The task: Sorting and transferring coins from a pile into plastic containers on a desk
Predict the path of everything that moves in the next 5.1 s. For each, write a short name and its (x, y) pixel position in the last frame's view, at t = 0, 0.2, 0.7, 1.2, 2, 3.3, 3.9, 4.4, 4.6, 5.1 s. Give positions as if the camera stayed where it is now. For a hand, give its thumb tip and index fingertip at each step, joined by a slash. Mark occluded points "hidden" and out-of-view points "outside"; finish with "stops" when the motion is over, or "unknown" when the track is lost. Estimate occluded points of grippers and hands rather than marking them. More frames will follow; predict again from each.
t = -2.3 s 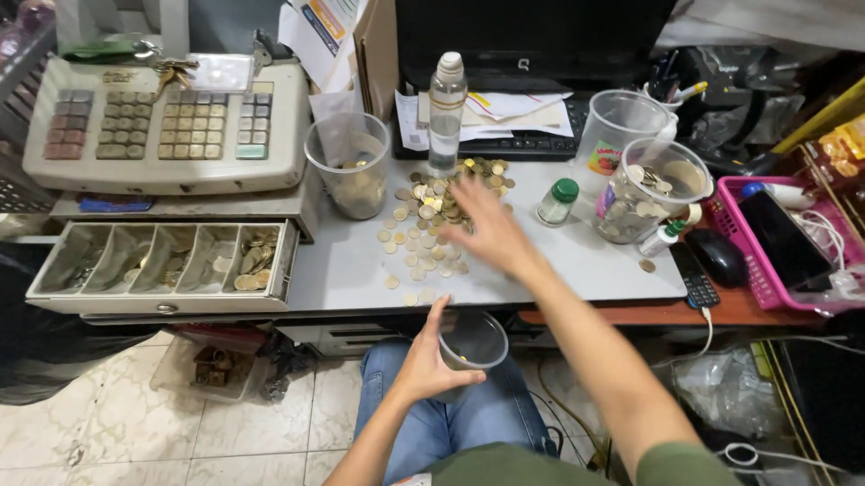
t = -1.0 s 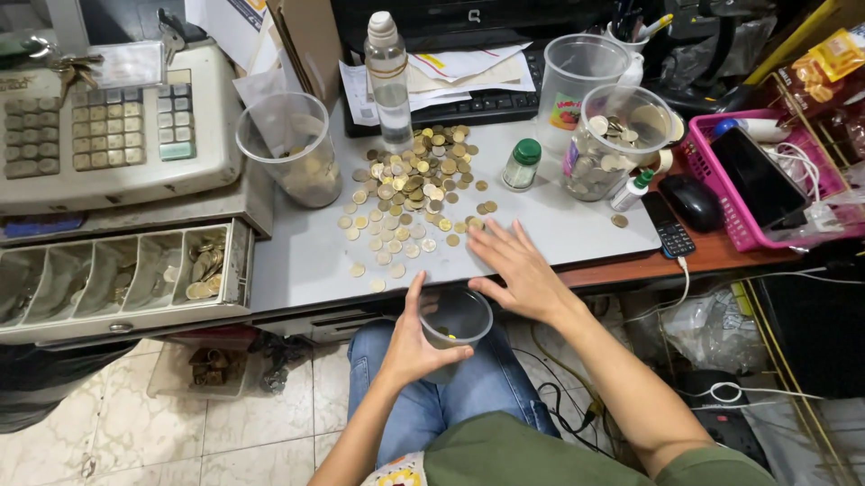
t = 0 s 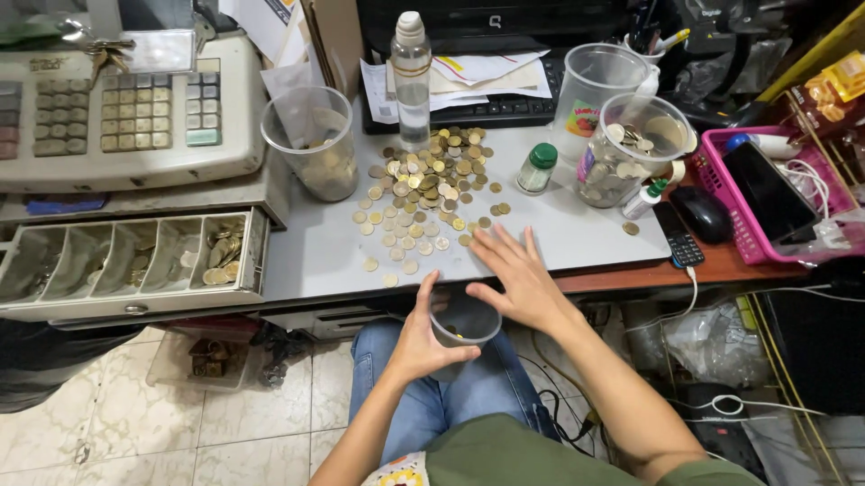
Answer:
right hand: (464, 293)/(467, 245) (469, 332)/(460, 289) (481, 291)/(485, 253) (461, 319)/(465, 264) (466, 239)/(472, 203) (462, 280)/(457, 266) (472, 253)/(473, 208) (468, 301)/(472, 253) (463, 336)/(452, 295) (482, 271)/(491, 238)

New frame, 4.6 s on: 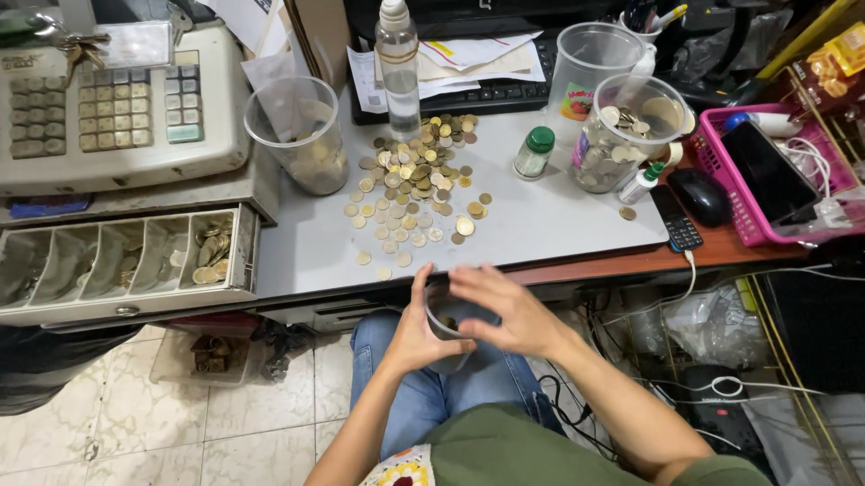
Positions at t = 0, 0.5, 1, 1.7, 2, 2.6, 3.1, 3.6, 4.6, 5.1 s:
large pale gold coin: (465, 225) (465, 225) (465, 225) (497, 225) stops
right hand: (457, 330)/(445, 288) (476, 263)/(484, 228) (460, 252)/(470, 208) (454, 292)/(458, 247) (462, 267)/(471, 217) (442, 234)/(452, 182) (451, 327)/(440, 288) (469, 218)/(480, 189) (453, 267)/(463, 235) (435, 242)/(437, 198)

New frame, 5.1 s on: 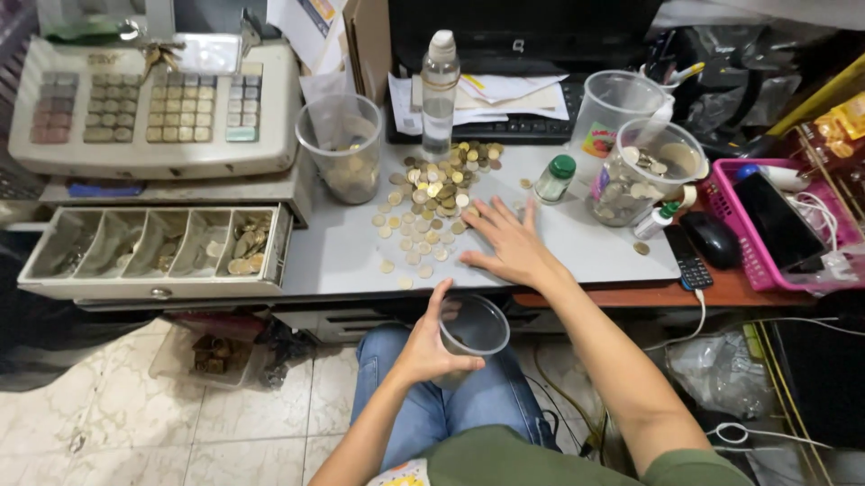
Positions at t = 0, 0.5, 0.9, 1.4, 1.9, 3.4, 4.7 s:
right hand: (459, 258)/(463, 217) (474, 286)/(485, 240) (475, 325)/(467, 295) (488, 268)/(496, 242) (466, 326)/(472, 287) (463, 242)/(462, 215) (480, 285)/(494, 236)

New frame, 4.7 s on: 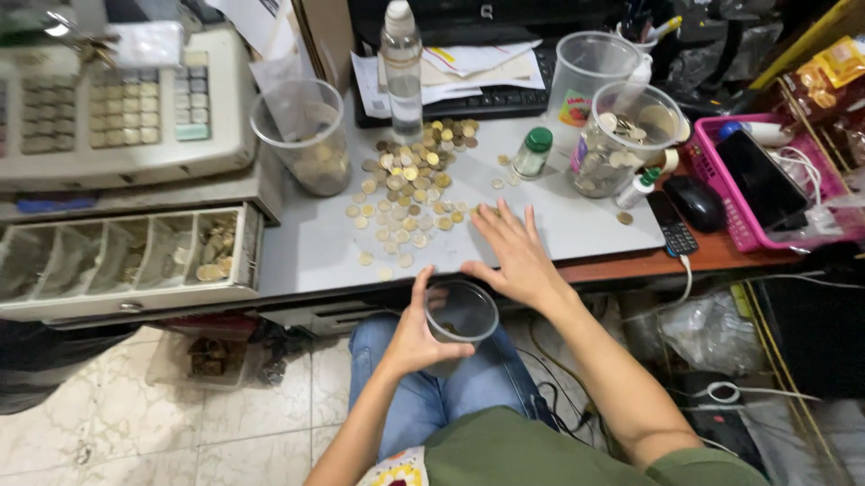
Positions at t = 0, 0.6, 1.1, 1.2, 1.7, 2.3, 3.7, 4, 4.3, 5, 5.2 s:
left hand: (472, 353)/(430, 266) (474, 356)/(432, 264) (475, 354)/(430, 263) (473, 354)/(429, 264) (472, 354)/(428, 263) (471, 354)/(430, 261) (466, 348)/(426, 263) (470, 349)/(429, 264) (476, 350)/(435, 265) (472, 353)/(432, 260) (471, 371)/(433, 279)
right hand: (461, 270)/(473, 218) (466, 296)/(460, 266) (460, 290)/(452, 269) (457, 256)/(465, 222) (450, 265)/(459, 236) (443, 294)/(452, 265) (624, 232)/(623, 224) (642, 211)/(647, 205) (627, 213)/(642, 206) (549, 226)/(549, 222) (453, 259)/(441, 255)

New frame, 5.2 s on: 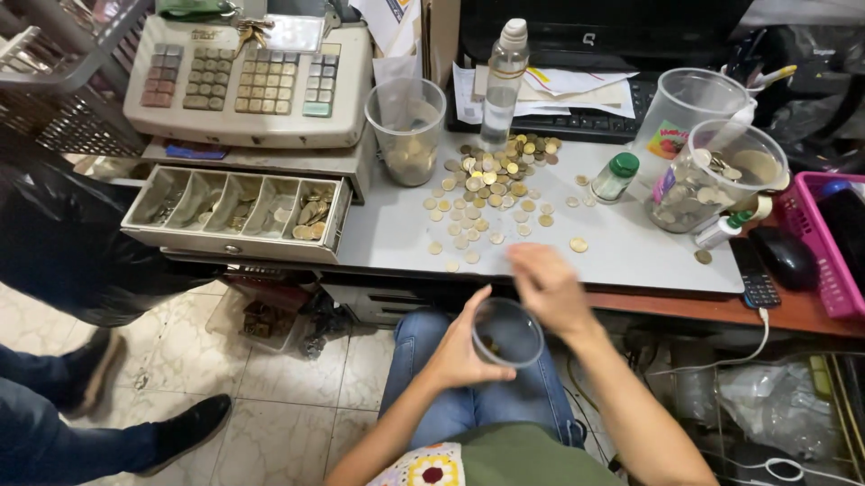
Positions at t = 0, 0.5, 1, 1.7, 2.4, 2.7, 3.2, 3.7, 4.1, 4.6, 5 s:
clear plastic cup: (506, 337) (464, 347) (418, 331) (296, 76) (339, 46) (296, 52) (406, 285) (480, 315) (479, 310) (492, 310) (490, 314)
left hand: (514, 376)/(491, 283) (474, 383)/(452, 319) (431, 372)/(408, 297) (378, 109)/(380, 27) (378, 110)/(434, 60) (379, 91)/outside (440, 318)/(390, 240) (492, 341)/(454, 256) (494, 340)/(454, 257) (507, 340)/(474, 261) (505, 340)/(473, 263)
right hand: (515, 267)/(505, 260) (480, 266)/(477, 248) (450, 264)/(447, 250) (468, 253)/(468, 241) (471, 252)/(471, 238) (490, 244)/(486, 235) (508, 285)/(514, 253) (473, 301)/(491, 253) (467, 312)/(469, 269) (493, 295)/(509, 257) (486, 275)/(501, 226)

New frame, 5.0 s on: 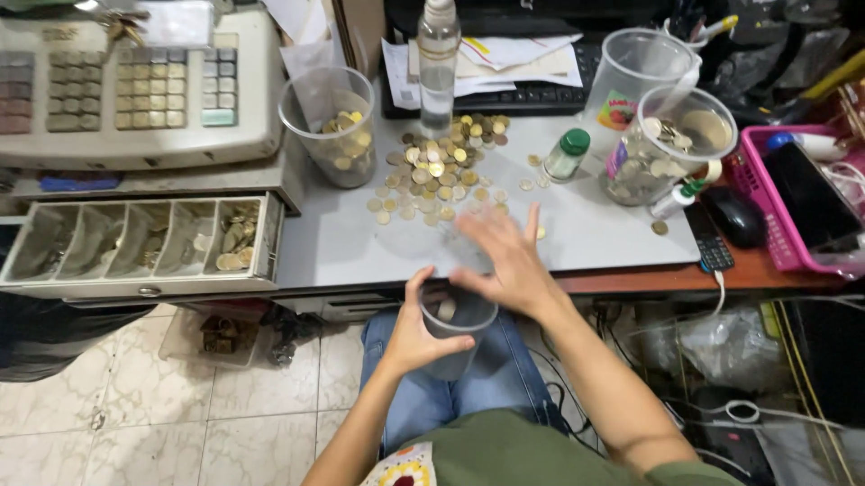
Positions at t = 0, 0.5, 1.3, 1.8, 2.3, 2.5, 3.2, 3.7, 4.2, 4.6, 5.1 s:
clear plastic cup: (456, 317) (456, 320) (459, 315) (456, 323) (425, 314) (425, 317) (424, 315) (413, 316) (414, 312) (414, 317) (413, 321)
left hand: (474, 344)/(431, 264) (477, 344)/(431, 266) (478, 343)/(435, 264) (474, 345)/(433, 263) (443, 334)/(388, 258) (446, 335)/(392, 261) (442, 338)/(394, 261) (436, 338)/(380, 265) stops
right hand: (445, 280)/(455, 223) (460, 257)/(466, 213) (472, 290)/(477, 261) (475, 259)/(490, 225) (419, 321)/(413, 267) (404, 273)/(410, 216) (394, 288)/(388, 227) (403, 294)/(401, 250) (372, 288)/(369, 232) (351, 263)/(356, 222) (386, 259)/(391, 220)

